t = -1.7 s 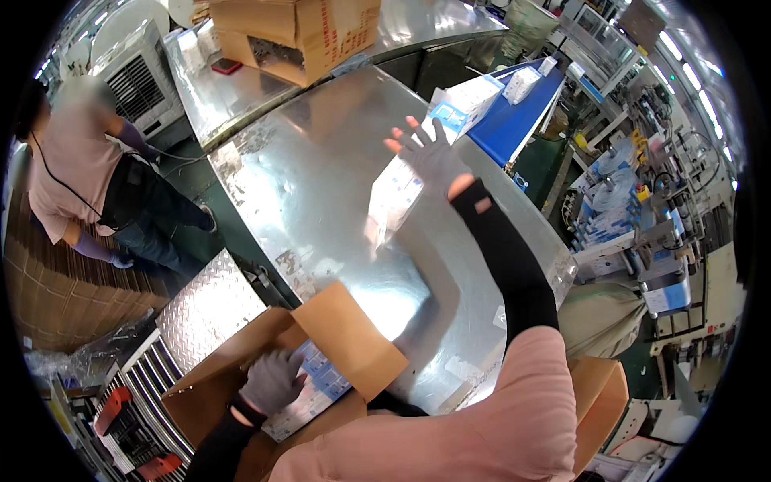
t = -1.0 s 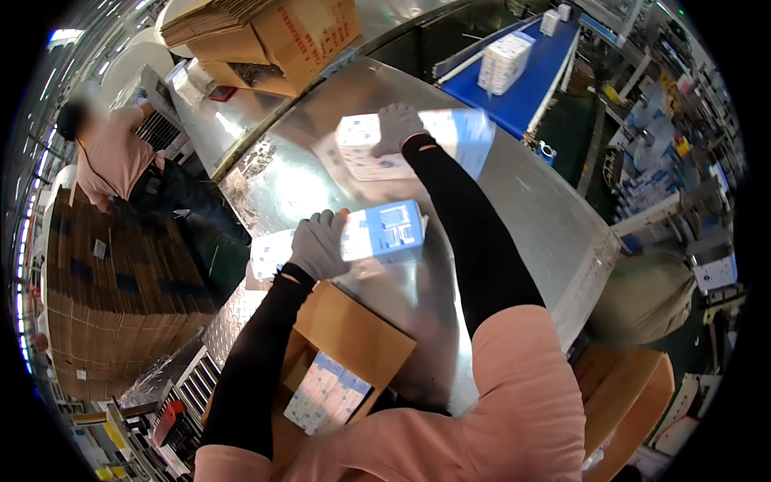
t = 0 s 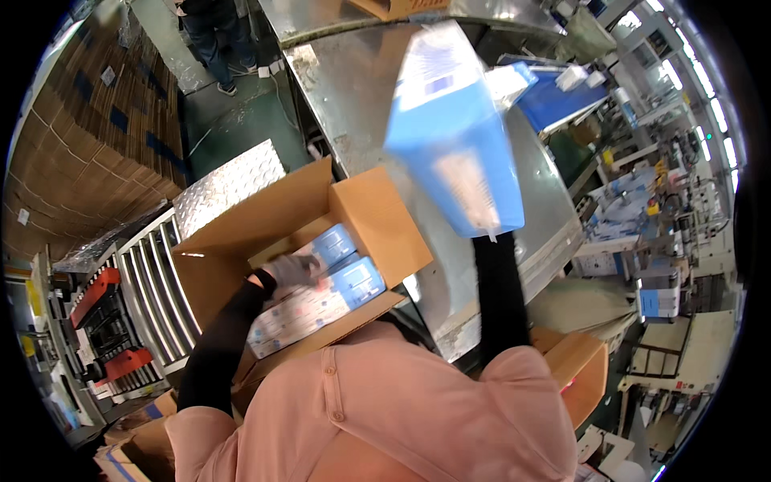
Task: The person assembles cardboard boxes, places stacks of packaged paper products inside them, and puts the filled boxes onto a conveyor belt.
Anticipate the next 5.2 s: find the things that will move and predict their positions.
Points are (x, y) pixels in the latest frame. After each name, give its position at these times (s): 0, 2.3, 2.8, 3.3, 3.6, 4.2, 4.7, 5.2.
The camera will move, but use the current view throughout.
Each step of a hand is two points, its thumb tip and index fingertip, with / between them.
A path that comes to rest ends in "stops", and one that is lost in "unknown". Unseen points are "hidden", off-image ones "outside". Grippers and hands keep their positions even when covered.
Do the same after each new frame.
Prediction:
blue and white tissue pack: (455, 133) (320, 306) stops
blue and white tissue pack: (506, 84) (439, 113) (352, 143) (350, 77) (297, 227) hidden hidden (287, 271)
blue and white tissue pack: (571, 77) (571, 77) (509, 67) (513, 151) (502, 165) (259, 249) (309, 263) hidden
left hand: (314, 283)/(305, 269) (359, 215)/(354, 184) (386, 153)/(379, 114) (359, 91)/(367, 47) (313, 249)/(289, 205) (317, 294)/(305, 265) (316, 350)/(326, 304) (301, 297)/(279, 238)
right hand: (485, 143)/(457, 128) (446, 96)/(444, 75) (471, 83)/(469, 73) (503, 158)/(505, 157) (516, 167)/(501, 155) (263, 261)/(246, 246) (261, 301)/(247, 279) (351, 232)/(349, 206)

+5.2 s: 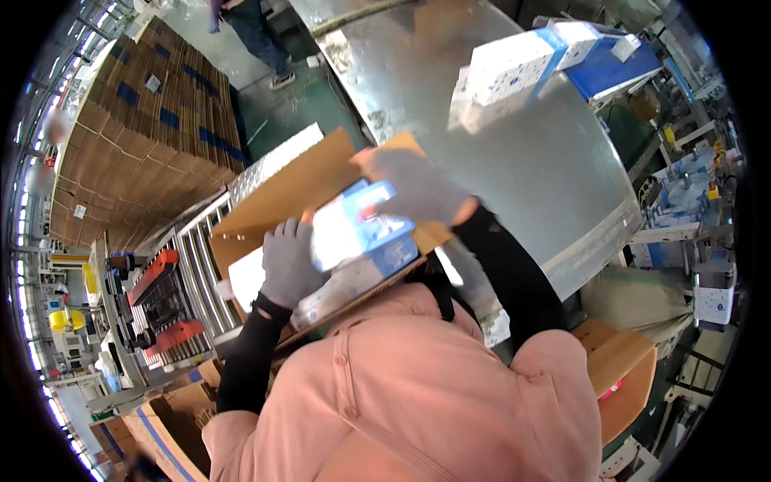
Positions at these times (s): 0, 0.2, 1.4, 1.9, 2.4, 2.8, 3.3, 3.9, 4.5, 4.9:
blue and white tissue pack: (319, 241) (324, 192) (307, 198) (462, 74) hidden hidden hidden hidden hidden hidden
blue and white tissue pack: hidden hidden hidden hidden hidden (336, 235) (324, 239) (298, 196) (307, 233) (331, 244)
blue and white tissue pack: (516, 64) (516, 64) (516, 64) (516, 64) (516, 64) (516, 64) (516, 64) (516, 64) (516, 64) (457, 94)
left hand: (329, 267)/(308, 208) (294, 235)/(282, 177) (263, 246)/(276, 166) (395, 111)/(391, 56) (422, 155)/(398, 104) (327, 246)/(312, 230) (357, 249)/(340, 207) (283, 252)/(260, 190) (314, 248)/(296, 215) (348, 255)/(328, 223)
right hand: (371, 201)/(372, 176) (451, 145)/(442, 129) (391, 119)/(404, 129) (493, 206)/(498, 124) unknown

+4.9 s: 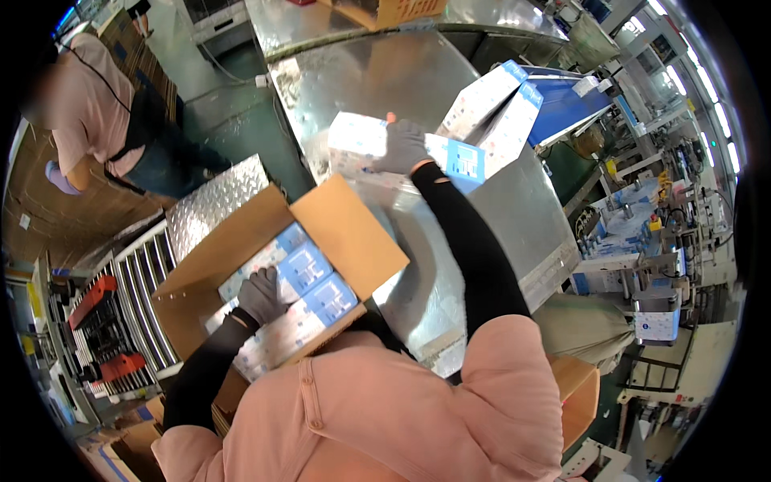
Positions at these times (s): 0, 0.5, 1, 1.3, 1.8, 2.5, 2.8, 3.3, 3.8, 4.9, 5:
brown cardboard box: (277, 283) (277, 283) (277, 283) (277, 283) (197, 311) (139, 344) (118, 351) (76, 340) (73, 382) hidden hidden
brown cardboard box: hidden hidden outside outside outside outside outside outside outside (152, 384) (167, 365)
blue and white tissue pack: (272, 290) (274, 286) (236, 317) (236, 317) (236, 317) hidden hidden hidden hidden hidden hidden
blue and white tissue pack: (406, 148) (398, 134) (204, 272) (220, 270) (170, 292) hidden hidden hidden hidden hidden hidden
left hand: (289, 302)/(269, 269) (296, 296)/(285, 268) (239, 305)/(228, 278) (194, 322)/(167, 298) (136, 311)/(135, 304) (149, 321)/(136, 317) (137, 288)/(130, 278) (98, 300)/(87, 297) (132, 412)/(107, 408) (146, 398)/(142, 396) (141, 392)/(136, 389)
right hand: (378, 164)/(391, 116) (450, 111)/(427, 108) (253, 270)/(243, 241) (263, 264)/(252, 240) (314, 254)/(328, 256) (205, 295)/(216, 262) (183, 316)/(199, 296) (114, 290)/(118, 268) (240, 326)/(234, 310) (225, 333)/(225, 327) (235, 314)/(237, 308)

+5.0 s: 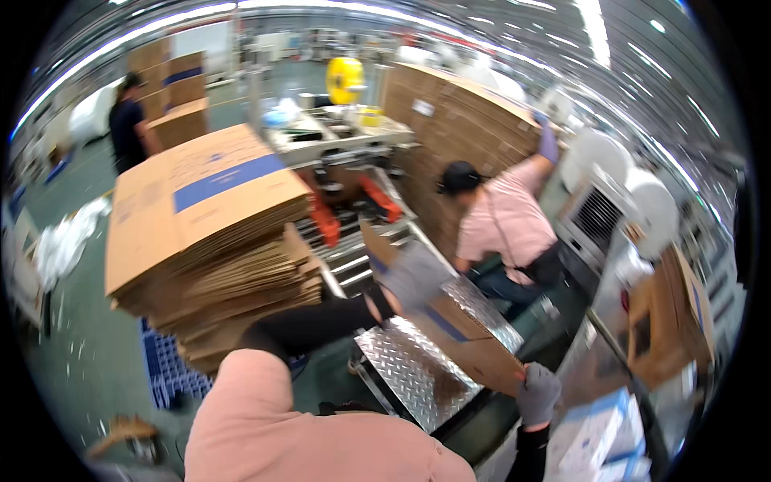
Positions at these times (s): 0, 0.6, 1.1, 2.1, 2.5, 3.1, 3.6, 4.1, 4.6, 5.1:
brown cardboard box: (446, 316) (492, 345) (493, 352) (467, 384) (424, 325) (469, 413) (460, 377) (431, 356) (458, 366) (492, 361)
blue and white tissue pack: hidden hidden hidden (615, 473) (615, 473) (615, 473) (615, 473) (615, 473) outside (567, 481)
left hand: (438, 291)/(437, 284) (489, 293)/(474, 273) (471, 314)/(473, 304) (467, 356)/(486, 344) (383, 251)/(390, 260) (441, 347)/(457, 331) (425, 298)/(436, 291) (419, 290)/(426, 282) (462, 313)/(470, 299) outside/(585, 461)
right hand: (520, 375)/(527, 375) (562, 373)/(574, 378) (549, 403)/(545, 407) (506, 428)/(504, 420) (457, 409)/(452, 405) (409, 377)/(420, 372) (518, 419)/(548, 397) (467, 407)/(482, 413) unknown

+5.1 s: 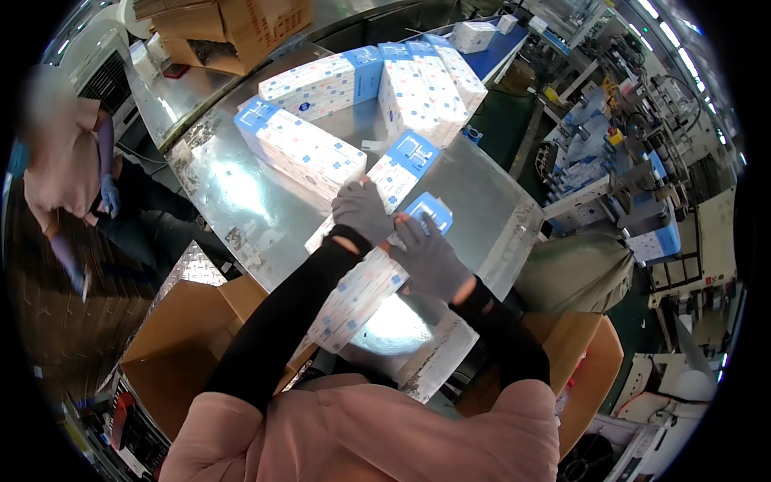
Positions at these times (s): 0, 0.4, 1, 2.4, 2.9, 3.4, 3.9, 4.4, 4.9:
blue and white tissue pack: (299, 149) (299, 149) (299, 149) (299, 149) (299, 149) (280, 241) (313, 173) (312, 123) (327, 238)
blue and white tissue pack: (377, 189) (344, 220) (346, 236) (215, 392) (266, 386) stops
blue and white tissue pack: (379, 272) (380, 286) (380, 286) (242, 296) (225, 374) hidden hidden hidden hidden
blue and white tissue pack: (401, 94) (401, 94) (401, 94) (401, 94) (401, 94) (401, 94) (401, 94) (356, 87) (392, 200)
blue and white tissue pack: (432, 90) (432, 90) (432, 90) (432, 90) (432, 90) (432, 90) (432, 90) (388, 109) (426, 242)
blue and white tissue pack: (459, 75) (459, 75) (459, 75) (459, 75) (459, 75) (460, 116) (433, 130) (422, 130) (463, 273)
left hand: (390, 214)/(358, 180) (340, 240)/(337, 208) (359, 247)/(345, 208) (231, 402)/(214, 383) (260, 393)/(256, 389) (270, 252)/(265, 246) (297, 158)/(298, 150) (325, 111)/(298, 81) (338, 271)/(331, 208)
right hand: (400, 283)/(387, 241) (411, 226)/(414, 205) (556, 312)/(563, 296) (331, 286)/(299, 266) (252, 362)/(241, 347) (480, 111)/(495, 113) (431, 131)/(432, 116) (420, 128)/(412, 126) (456, 297)/(459, 269)

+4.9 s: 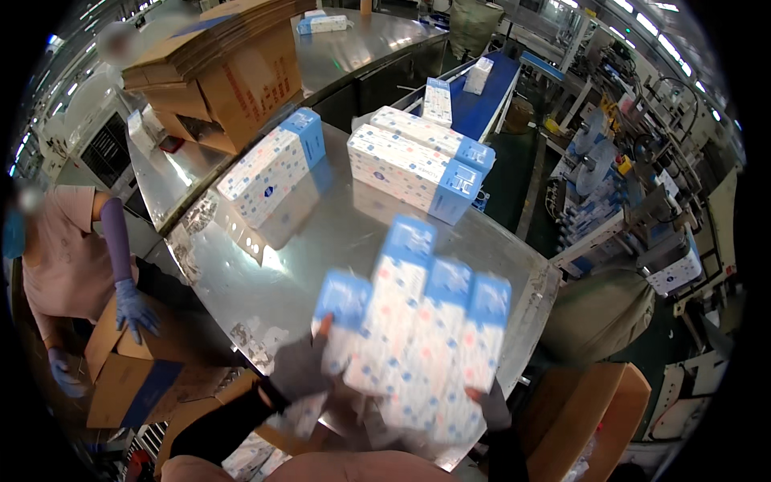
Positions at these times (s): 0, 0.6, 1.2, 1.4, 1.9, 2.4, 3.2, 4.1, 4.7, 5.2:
blue and white tissue pack: (328, 337) (343, 346) stops
blue and white tissue pack: (390, 304) (389, 356) stops
blue and white tissue pack: (431, 341) (435, 376) stops
blue and white tissue pack: (477, 353) hidden hidden hidden (462, 383) (462, 383) (462, 383) (462, 383) (462, 383) (456, 378)
blue and white tissue pack: (412, 175) (412, 175) (339, 243) (299, 275) (174, 317) outside (287, 476) hidden hidden hidden
blue and white tissue pack: (434, 136) (416, 148) (317, 196) (321, 196) (441, 174) (310, 332) (248, 428) hidden hidden hidden
left hand: (340, 373)/(326, 313) (327, 266)/(324, 212) (342, 263)/(334, 228) (304, 287)/(291, 261) (199, 325)/(154, 300) outside (267, 461)/(262, 460) (217, 441)/(216, 439) outside (410, 399)/(422, 389)
right hand: (466, 389)/(470, 356) (442, 163)/(463, 149) (317, 207)/(308, 174) (338, 216)/(338, 178) (476, 193)/(454, 178) (372, 335)/(339, 304) (241, 420)/(236, 414) (540, 467)/(546, 460) (531, 461)/(536, 455) outside/(589, 476)

